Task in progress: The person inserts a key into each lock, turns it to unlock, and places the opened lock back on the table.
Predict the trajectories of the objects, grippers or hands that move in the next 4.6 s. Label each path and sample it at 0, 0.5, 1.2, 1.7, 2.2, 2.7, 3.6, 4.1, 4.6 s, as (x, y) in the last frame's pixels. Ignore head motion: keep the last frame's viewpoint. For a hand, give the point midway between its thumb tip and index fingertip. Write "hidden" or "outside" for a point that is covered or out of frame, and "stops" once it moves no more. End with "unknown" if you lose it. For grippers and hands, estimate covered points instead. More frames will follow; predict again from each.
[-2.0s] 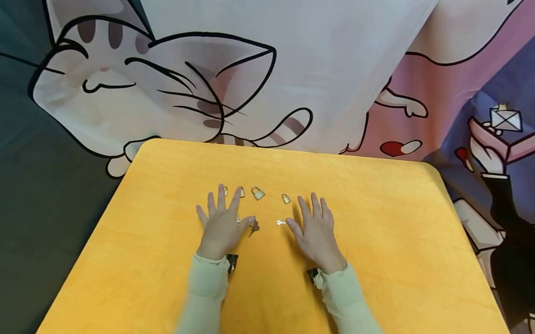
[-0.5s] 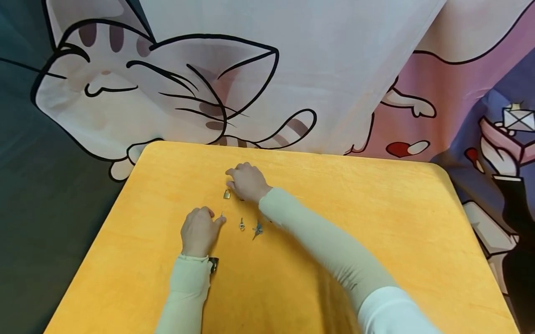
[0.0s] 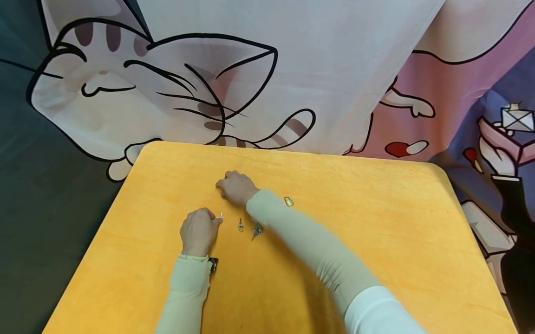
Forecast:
small brass padlock: (224, 195) (226, 195) (226, 196) (225, 194) (245, 176) (261, 177) (277, 185) (277, 189) (276, 190)
small silver key: (221, 216) (221, 215) (221, 217) (220, 215) (222, 201) (237, 194) (265, 190) (269, 190) (269, 192)
left hand: (217, 221) (218, 221) (217, 222) (216, 219) (218, 204) (235, 193) (261, 189) (265, 189) (266, 191)
right hand: (216, 189) (220, 192) (221, 194) (219, 193) (239, 176) (258, 175) (277, 180) (279, 185) (277, 187)

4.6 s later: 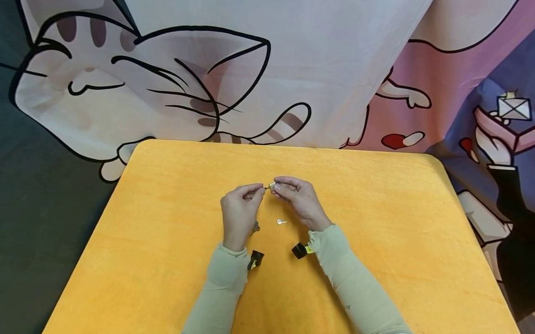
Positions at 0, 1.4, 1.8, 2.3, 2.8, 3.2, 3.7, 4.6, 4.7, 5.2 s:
small silver key: (266, 188) (269, 191) (267, 189) (269, 192) (271, 193) (271, 194) stops
left hand: (262, 188) (267, 191) (264, 191) (268, 193) (270, 195) (270, 196) (269, 195) (270, 200) stops

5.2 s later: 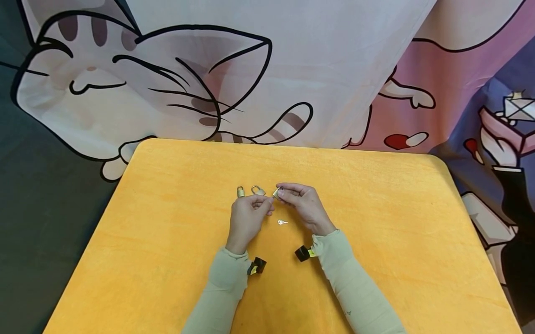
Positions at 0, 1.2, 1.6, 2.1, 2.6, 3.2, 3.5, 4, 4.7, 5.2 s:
small brass padlock: (277, 192) (275, 195) (274, 196) (273, 196) (273, 197) (273, 197) (273, 196) (267, 195) (242, 185) (221, 189)
small silver key: (273, 198) (272, 202) (272, 203) (272, 203) (271, 204) (271, 204) (270, 202) (265, 202) (239, 193) (220, 197)
left hand: (272, 201) (273, 205) (273, 205) (273, 207) (270, 208) (271, 207) (272, 206) (265, 205) (239, 209) (229, 214)
right hand: (278, 190) (276, 192) (276, 192) (274, 193) (274, 193) (274, 193) (274, 192) (270, 191) (240, 181) (219, 187)

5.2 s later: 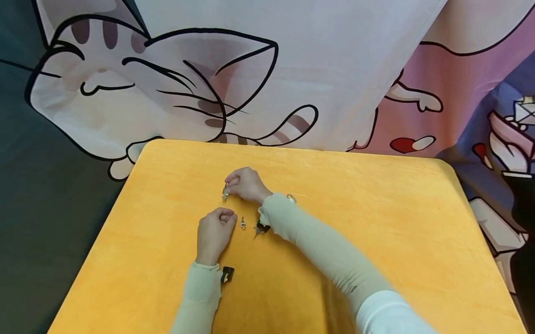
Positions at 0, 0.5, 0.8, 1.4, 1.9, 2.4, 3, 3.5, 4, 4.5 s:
medium brass padlock: (245, 193) (245, 193) (245, 193) (245, 193) (245, 193) (243, 193) (244, 194) (270, 185) (290, 186) (296, 192)
silver key: (243, 224) (243, 224) (243, 224) (243, 224) (243, 224) (245, 222) (241, 215) (247, 208) (270, 204) (286, 200)
left hand: (234, 215) (232, 216) (234, 215) (235, 216) (244, 224) (244, 226) (238, 220) (245, 214) (268, 208) (285, 202)
right hand: (224, 188) (220, 189) (219, 188) (238, 177) (248, 183) (243, 193) (239, 197) (266, 183) (289, 182) (298, 189)

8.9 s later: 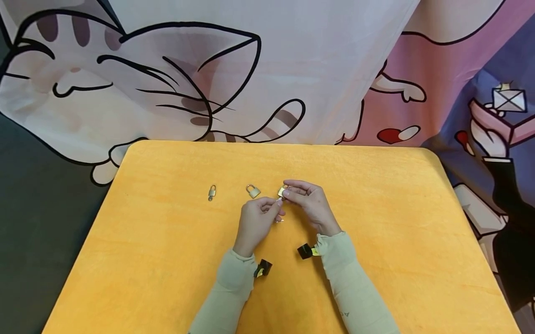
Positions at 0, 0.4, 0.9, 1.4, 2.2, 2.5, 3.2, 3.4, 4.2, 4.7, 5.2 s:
right hand: (285, 188) (283, 189) (282, 191) (282, 191) (280, 194) (280, 194) (281, 193) (281, 193) (278, 195) stops

